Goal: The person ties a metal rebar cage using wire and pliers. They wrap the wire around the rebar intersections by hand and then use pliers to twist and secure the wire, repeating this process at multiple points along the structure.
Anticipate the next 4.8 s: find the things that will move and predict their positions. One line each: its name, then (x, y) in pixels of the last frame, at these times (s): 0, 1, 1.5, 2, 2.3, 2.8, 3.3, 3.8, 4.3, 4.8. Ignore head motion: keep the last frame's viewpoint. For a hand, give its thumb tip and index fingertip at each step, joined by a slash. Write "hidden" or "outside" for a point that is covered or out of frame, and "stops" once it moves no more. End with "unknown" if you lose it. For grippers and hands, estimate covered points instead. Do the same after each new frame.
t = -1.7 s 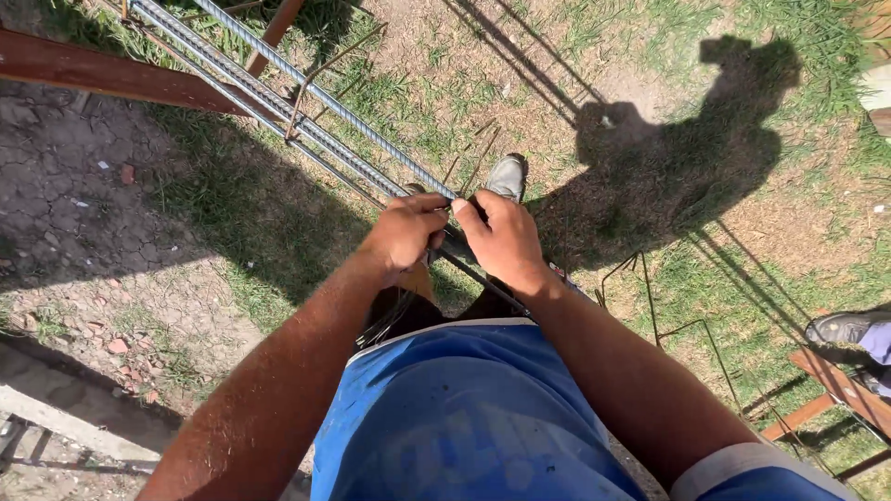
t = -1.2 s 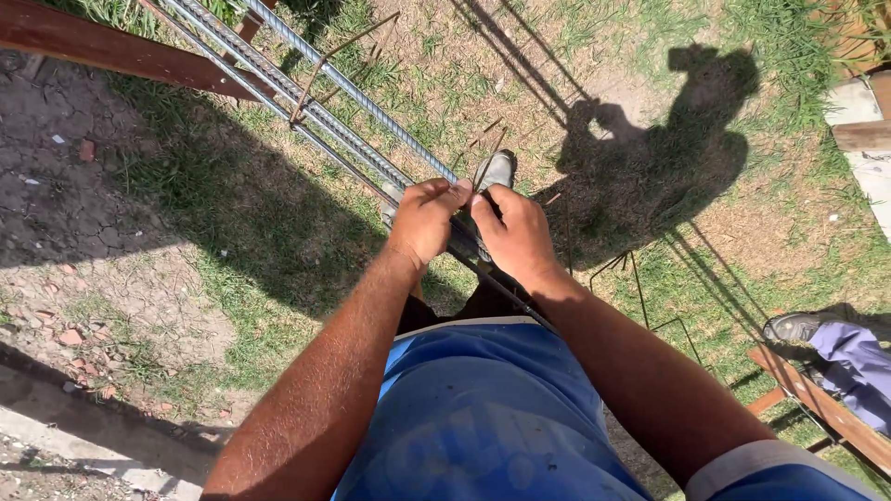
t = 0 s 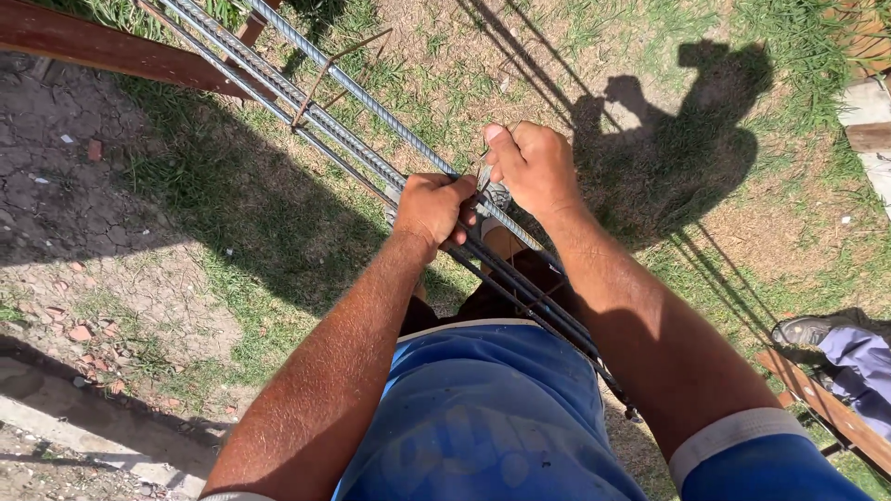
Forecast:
small coil of tie wire: hidden (327, 246) (341, 250) (340, 262) (344, 257) (361, 239) (352, 212) (359, 208) (366, 212) (354, 211)
left hand: (476, 186)/(478, 198) (468, 203)/(455, 172) (468, 205)/(456, 172) (466, 203)/(455, 172) (470, 202)/(455, 172) (464, 200)/(453, 174) (466, 203)/(455, 176) (471, 200)/(463, 171) (482, 187)/(462, 171) (477, 187)/(458, 169)
right hand: (493, 125)/(490, 162) (499, 127)/(483, 156) (495, 123)/(486, 155) (502, 115)/(490, 146) (510, 105)/(499, 136) (554, 120)/(537, 145) (499, 271)/(493, 272) (469, 276)/(483, 287) (481, 261)/(483, 262) (501, 225)/(509, 224)

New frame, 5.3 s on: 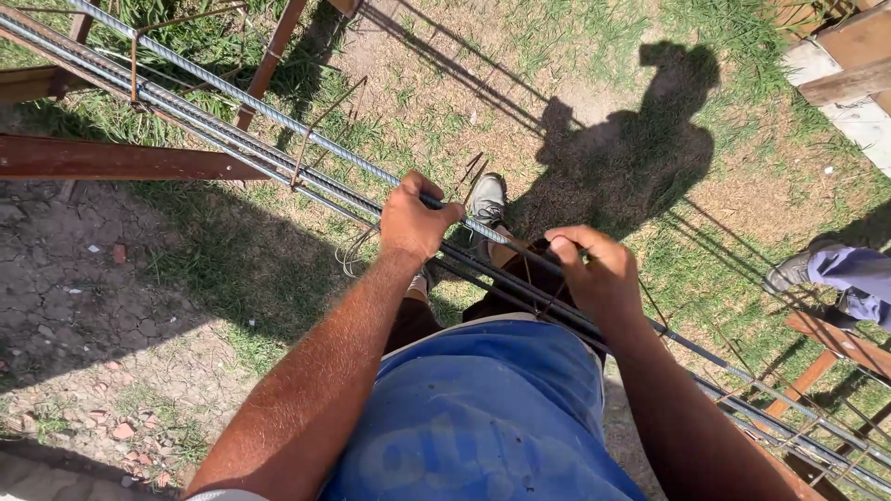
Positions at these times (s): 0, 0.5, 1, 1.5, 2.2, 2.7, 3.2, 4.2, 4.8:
small coil of tie wire: (358, 253) (355, 257) (357, 256) (364, 252) (364, 244) (359, 212) (406, 150) (459, 188) (484, 206)
left hand: (459, 207)/(439, 198) (460, 211)/(439, 200) (457, 211)/(442, 200) (457, 208)/(446, 198) (450, 211)/(450, 199) (440, 212)/(446, 206) (465, 183)/(459, 176) (456, 252)/(463, 245) (466, 252)/(455, 244)
right hand: (531, 252)/(526, 241) (485, 225)/(488, 237) (484, 179)/(488, 176) (460, 205)/(455, 206) (444, 228)/(448, 228) (446, 251)/(448, 257) (448, 250)/(455, 254) (416, 226)/(432, 231) (413, 229)/(409, 229)

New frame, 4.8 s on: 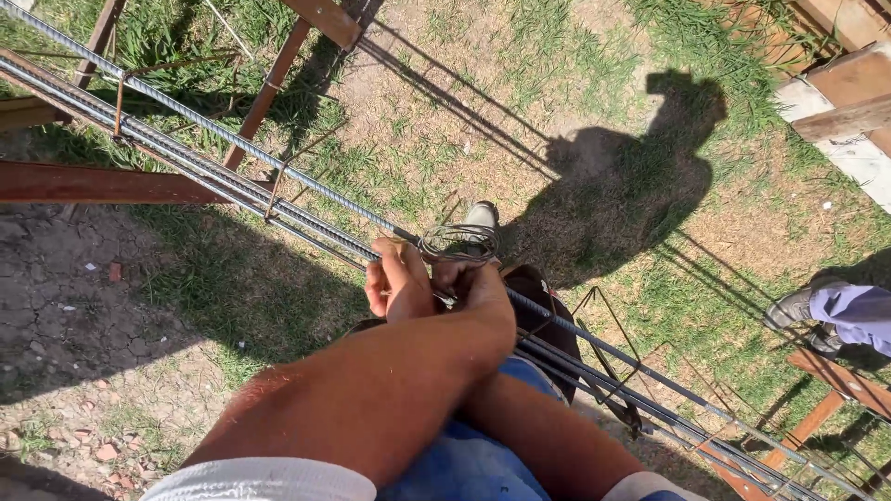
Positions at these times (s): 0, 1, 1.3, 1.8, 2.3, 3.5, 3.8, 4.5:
small coil of tie wire: (457, 242) (450, 245) (447, 258) (444, 275) (433, 331) (443, 320) stops
left hand: (439, 288)/(427, 280) (493, 385)/(487, 380) (404, 208)/(406, 244) (430, 245)/(430, 257) (438, 271)/(437, 283) (397, 268)/(395, 273) (390, 248)/(394, 255) (398, 231)/(435, 236)
right hand: (380, 265)/(377, 265) (458, 265)/(457, 250) (441, 274)/(447, 263) (436, 284)/(439, 298) (424, 290)/(420, 291) (568, 432)/(565, 417) (563, 406)/(563, 389) (536, 390)/(538, 379)

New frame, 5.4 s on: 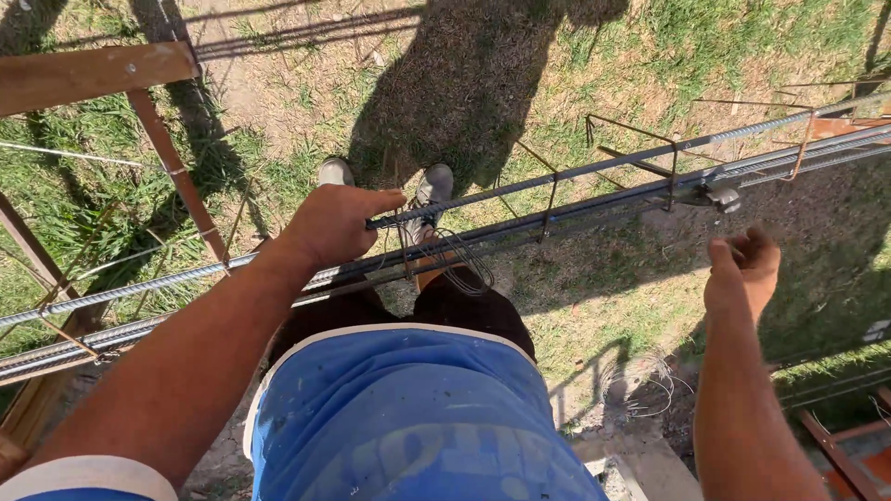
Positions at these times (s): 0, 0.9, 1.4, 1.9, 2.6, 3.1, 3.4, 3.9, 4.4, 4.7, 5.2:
long-handled steel pliers: (675, 186) (829, 272) (486, 369) (438, 304) (441, 304) (440, 297) (448, 299) (447, 294) (432, 309) (430, 313) (413, 303)
left hand: (363, 229)/(404, 200) (369, 231)/(407, 199) (396, 226)/(425, 204) (390, 225)/(421, 206) (383, 223)/(418, 205) (385, 223)/(417, 206) (367, 246)/(398, 210) (490, 414)/(512, 426) (491, 439)/(508, 424) (474, 458)/(492, 437) (469, 480)/(464, 478)
right hand: (716, 245)/(745, 231) outside (471, 339)/(481, 384) (406, 282)/(421, 308) (414, 274)/(432, 294) (417, 282)/(429, 296) (422, 292)/(431, 306) (421, 286)/(430, 296) (412, 267)/(419, 282) (395, 275)/(420, 304) (411, 304)/(430, 332)

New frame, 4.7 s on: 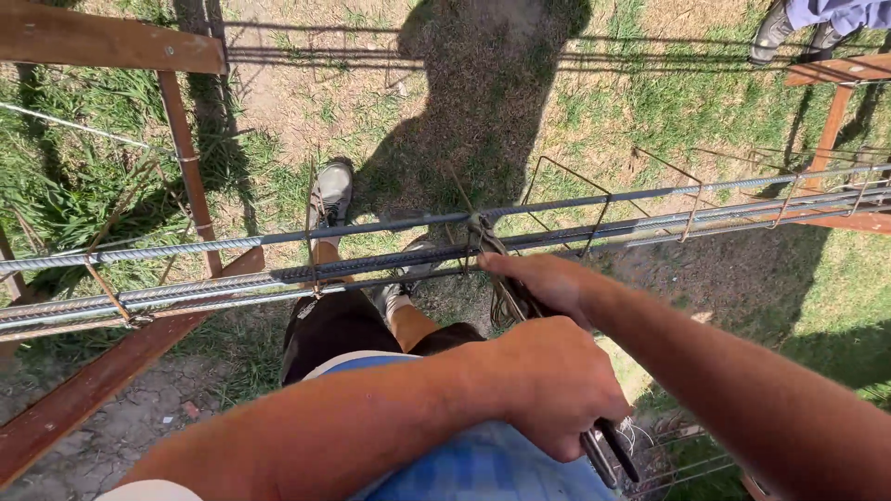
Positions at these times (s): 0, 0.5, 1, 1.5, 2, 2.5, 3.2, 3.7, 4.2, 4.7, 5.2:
small coil of tie wire: (504, 302) (504, 302) (474, 277) (525, 254) (532, 267) (509, 276) (470, 290) (522, 264) (543, 276) (460, 289) (496, 264)
long-handled steel pliers: (522, 295) (509, 286) (515, 299) (503, 301) (499, 303) (499, 311) (505, 311) (494, 307) (513, 308) (492, 311) (523, 313)
left hand: (577, 435)/(585, 418) (591, 447)/(582, 447) (613, 455)/(596, 439) (580, 491)/(561, 453) outside/(600, 467) (534, 489)/(527, 453) outside/(564, 454) outside/(568, 474) outside/(598, 464) outside/(588, 480) outside/(641, 500)
right hand: (476, 263)/(497, 294) (482, 296)/(504, 321) (486, 277)/(486, 302) (511, 300)/(474, 307) (472, 304)/(477, 322) (494, 273)/(464, 342) (474, 292)/(475, 310) (462, 309)/(471, 323) (486, 290)/(475, 307) (468, 293)/(471, 307) (499, 297)/(487, 309)

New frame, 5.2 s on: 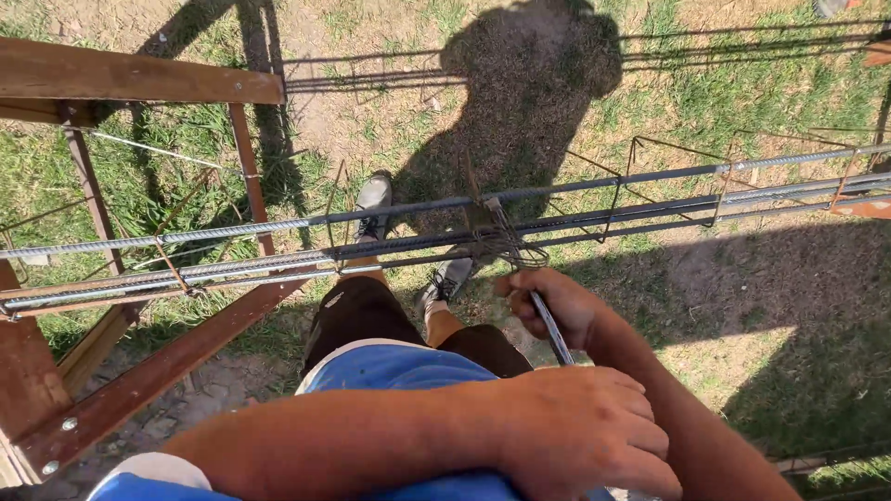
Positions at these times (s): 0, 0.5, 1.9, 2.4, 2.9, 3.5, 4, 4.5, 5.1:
small coil of tie wire: (508, 250) (585, 369) (547, 463) (636, 476) (611, 483) (426, 405) (405, 371) (712, 447) outside
long-handled steel pliers: (536, 299) (589, 391) (564, 477) outside outside (798, 428) outside (865, 233) outside
left hand: (616, 468)/(632, 466) (435, 222)/(477, 184) (428, 214)/(466, 188) (659, 430)/(649, 345) outside/(634, 464) (428, 414)/(439, 379) (430, 395)/(434, 366) (750, 472)/(691, 393) outside
right hand: (512, 284)/(501, 296) (576, 392)/(560, 382) (557, 487)/(532, 471) outside outside (830, 403)/(786, 389) outside (805, 239)/(829, 203) outside

